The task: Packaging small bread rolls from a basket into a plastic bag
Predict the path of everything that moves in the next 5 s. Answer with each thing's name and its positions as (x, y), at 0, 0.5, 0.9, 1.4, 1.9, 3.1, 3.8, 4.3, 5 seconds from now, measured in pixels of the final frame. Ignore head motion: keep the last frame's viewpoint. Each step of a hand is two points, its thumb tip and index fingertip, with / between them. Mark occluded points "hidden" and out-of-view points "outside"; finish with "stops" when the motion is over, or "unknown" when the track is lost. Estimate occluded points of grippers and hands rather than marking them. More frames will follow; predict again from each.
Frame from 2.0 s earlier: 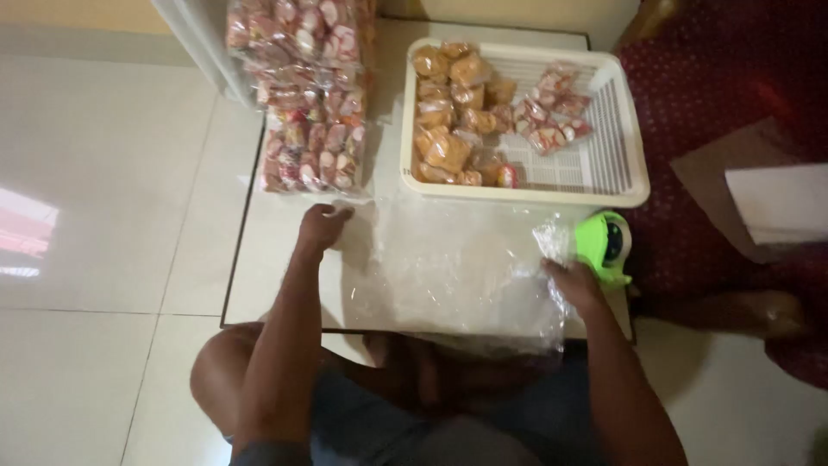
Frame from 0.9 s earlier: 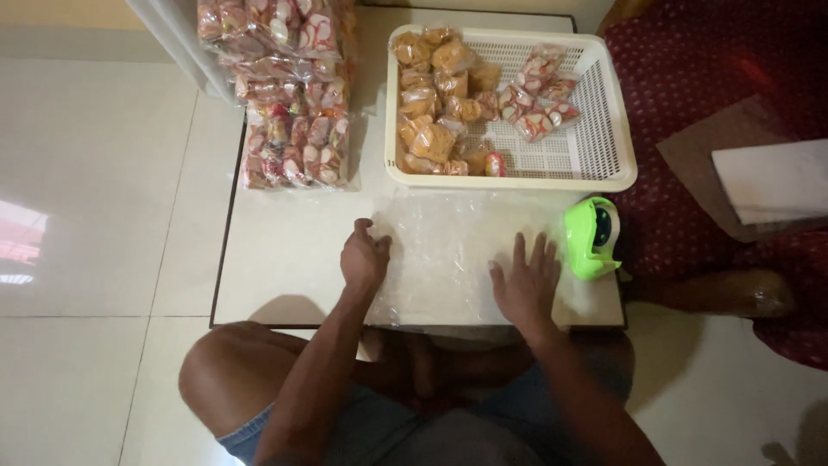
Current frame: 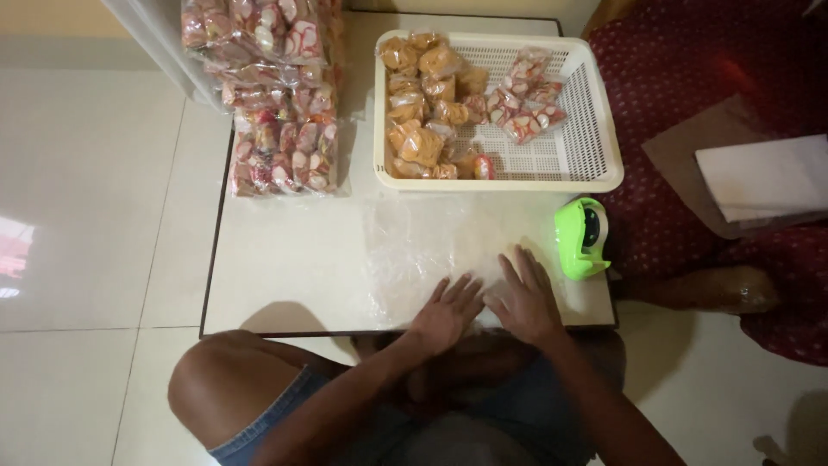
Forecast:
left hand: (472, 327)/(483, 295) (454, 299)/(450, 257) (375, 268)/(355, 246) (377, 249)/(379, 261) (399, 263)/(400, 265) (380, 252)/(364, 250) (417, 277)/(404, 281) (416, 268)/(412, 284) (401, 277)/(360, 242)
right hand: (486, 299)/(501, 257) (485, 289)/(502, 252) (410, 317)/(414, 283) (420, 295)/(419, 291) (414, 287)/(418, 280) (439, 276)/(432, 269) (432, 267)/(429, 260) (439, 249)/(436, 243) (540, 270)/(552, 274)

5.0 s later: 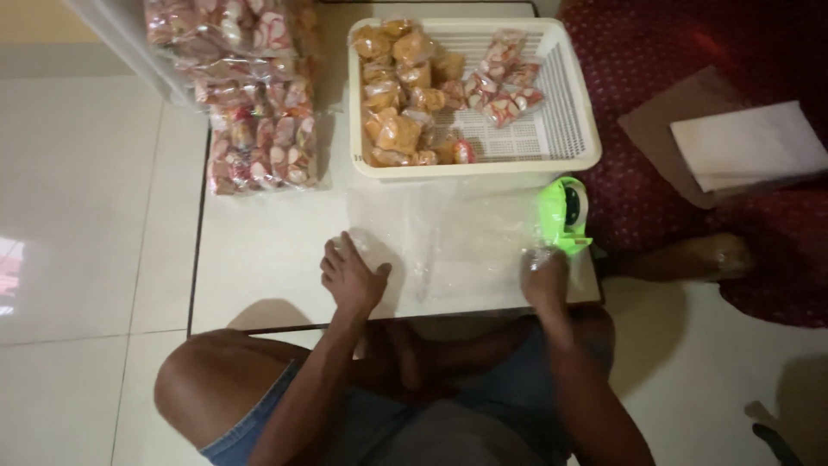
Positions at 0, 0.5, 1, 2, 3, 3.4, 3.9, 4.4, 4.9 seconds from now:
stack of clear plastic bags: (442, 246) (445, 250) (387, 262) (272, 269) stops
single clear plastic bag: (472, 243) (470, 246) (407, 261) (302, 267) (395, 250) (391, 261) (359, 259) (364, 234) (397, 245)
left hand: (388, 269)/(344, 237) (381, 272)/(348, 238) (319, 286)/(285, 253) (211, 267)/(171, 225) (476, 286)/(451, 240) (471, 290)/(460, 266) (386, 252)/(388, 254) (445, 259)/(443, 258) (425, 260)/(424, 257)
right hand: (526, 253)/(538, 256) (524, 270)/(530, 261) (452, 274)/(455, 269) (354, 266)/(358, 261) (475, 259)/(485, 255) (458, 279)/(466, 279) (434, 250)/(456, 250) (429, 225)/(428, 228) (453, 262)/(459, 263)

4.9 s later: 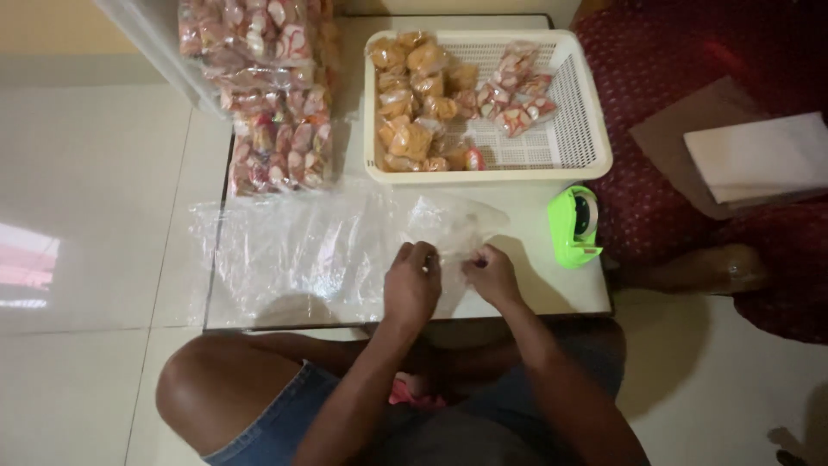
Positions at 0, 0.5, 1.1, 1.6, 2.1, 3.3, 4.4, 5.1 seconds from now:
single clear plastic bag: (408, 246) (403, 255) (394, 248) (399, 247) (396, 246) (404, 256) (419, 267) (404, 265)
bunch of wrapped golden bread rolls: (406, 138) (406, 138) (406, 138) (396, 138) (393, 141) (464, 163) (404, 265) (354, 255)
left hand: (434, 261)/(433, 258) (414, 260)/(417, 252) (408, 248)/(408, 248) (418, 254)/(418, 255) (418, 255)/(419, 255) (424, 258)/(423, 258) (479, 298)/(480, 294) (481, 312)/(484, 306)
right hand: (463, 265)/(470, 266) (475, 261)/(482, 261) (462, 191)/(468, 172) (401, 160)/(394, 121) (400, 162)/(384, 127) (458, 187)/(471, 144) (407, 270)/(411, 249) (349, 265)/(363, 234)

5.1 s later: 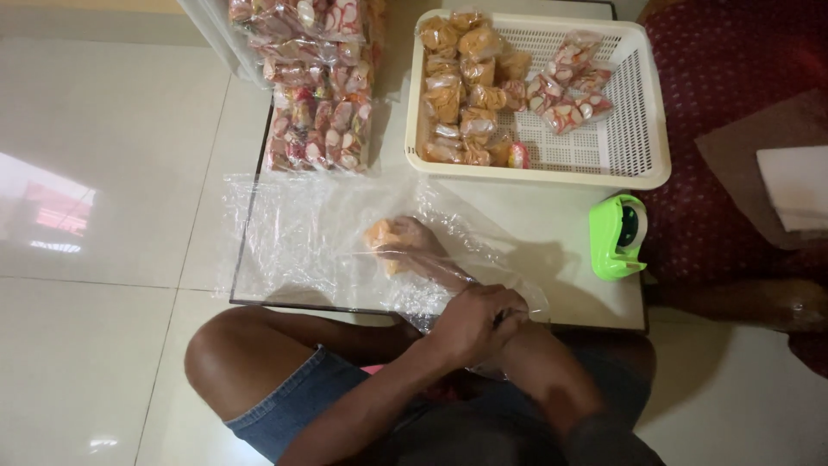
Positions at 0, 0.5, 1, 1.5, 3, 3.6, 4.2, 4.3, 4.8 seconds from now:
single clear plastic bag: (442, 263) (441, 262) (438, 261) (441, 260) (448, 245) (450, 238) (451, 243) (451, 245) (456, 249)
bunch of wrapped golden bread rolls: (387, 243) (381, 259) (379, 250) (375, 245) stops
bunch of wrapped golden bread rolls: (483, 110) (483, 110) (483, 110) (483, 110) (483, 110) (482, 109) (490, 105) (493, 105) (582, 136)
left hand: (520, 321)/(523, 315) (515, 313)/(517, 310) (515, 315)/(515, 308) (514, 315)/(515, 307) (490, 278)/(490, 274) (487, 275)/(490, 270) (488, 277)/(490, 273) (488, 277)/(489, 272) (490, 268)/(492, 270)
right hand: (380, 253)/(396, 221) (388, 246)/(397, 226) (416, 236)/(407, 241) (403, 260)/(406, 233) (511, 153)/(514, 134) (475, 145)/(477, 101) (487, 127)/(487, 101) (493, 126)/(496, 97) (566, 163)/(580, 124)

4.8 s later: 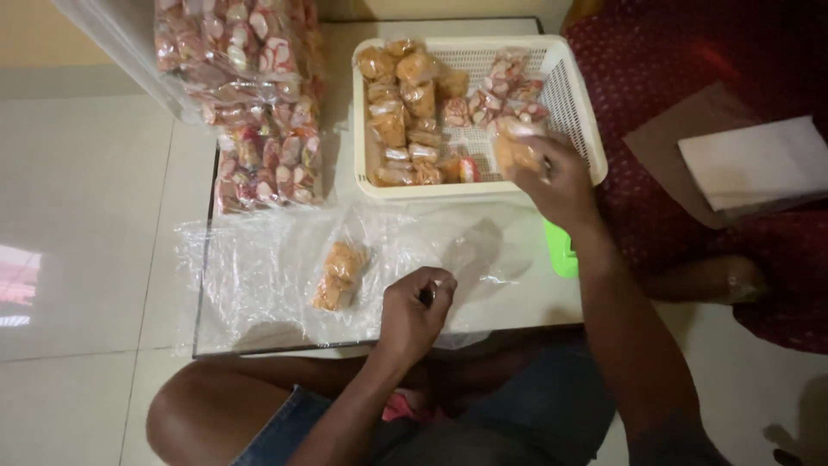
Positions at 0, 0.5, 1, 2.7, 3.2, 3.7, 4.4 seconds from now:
single clear plastic bag: (414, 269) (414, 274) (412, 277) (400, 269) (399, 267) (398, 264) (393, 261)
bunch of wrapped golden bread rolls: (516, 148) (554, 291) (436, 274) (363, 225) (362, 219) (357, 221) (350, 218)
left hand: (449, 284)/(452, 285) (453, 281)/(456, 283) (461, 293)/(464, 294) (458, 304)/(460, 300) stops
right hand: (509, 173)/(515, 135) (558, 317)/(559, 276) (445, 283)/(435, 266) (367, 247)/(372, 235) (399, 225)/(400, 220) (380, 238)/(374, 207) (365, 221)/(358, 218)

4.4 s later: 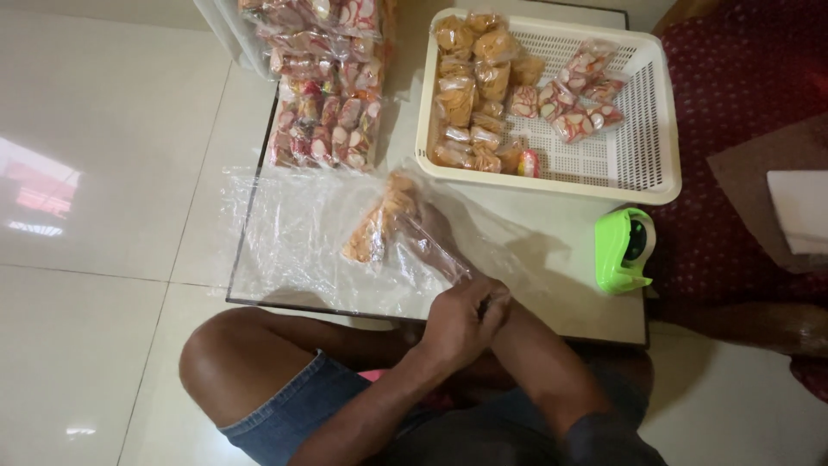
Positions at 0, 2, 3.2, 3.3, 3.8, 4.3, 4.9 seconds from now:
single clear plastic bag: (442, 249) (424, 246) (434, 251) (434, 250) (438, 249) stops
bunch of wrapped golden bread rolls: (370, 234) (364, 215) (368, 213) (367, 210) (372, 222) (377, 226) (385, 222)
left hand: (501, 300)/(505, 295) (361, 233)/(351, 236) (380, 237)/(339, 200) (381, 234)/(342, 190) (395, 255)/(355, 203) (404, 255)/(370, 202) (396, 255)/(378, 194)
right hand: (412, 201)/(404, 196) (409, 212)/(403, 195) (393, 200)/(384, 194) (395, 206)/(386, 194) (393, 207)/(396, 190) (388, 193)/(385, 194) (403, 192)/(404, 192)

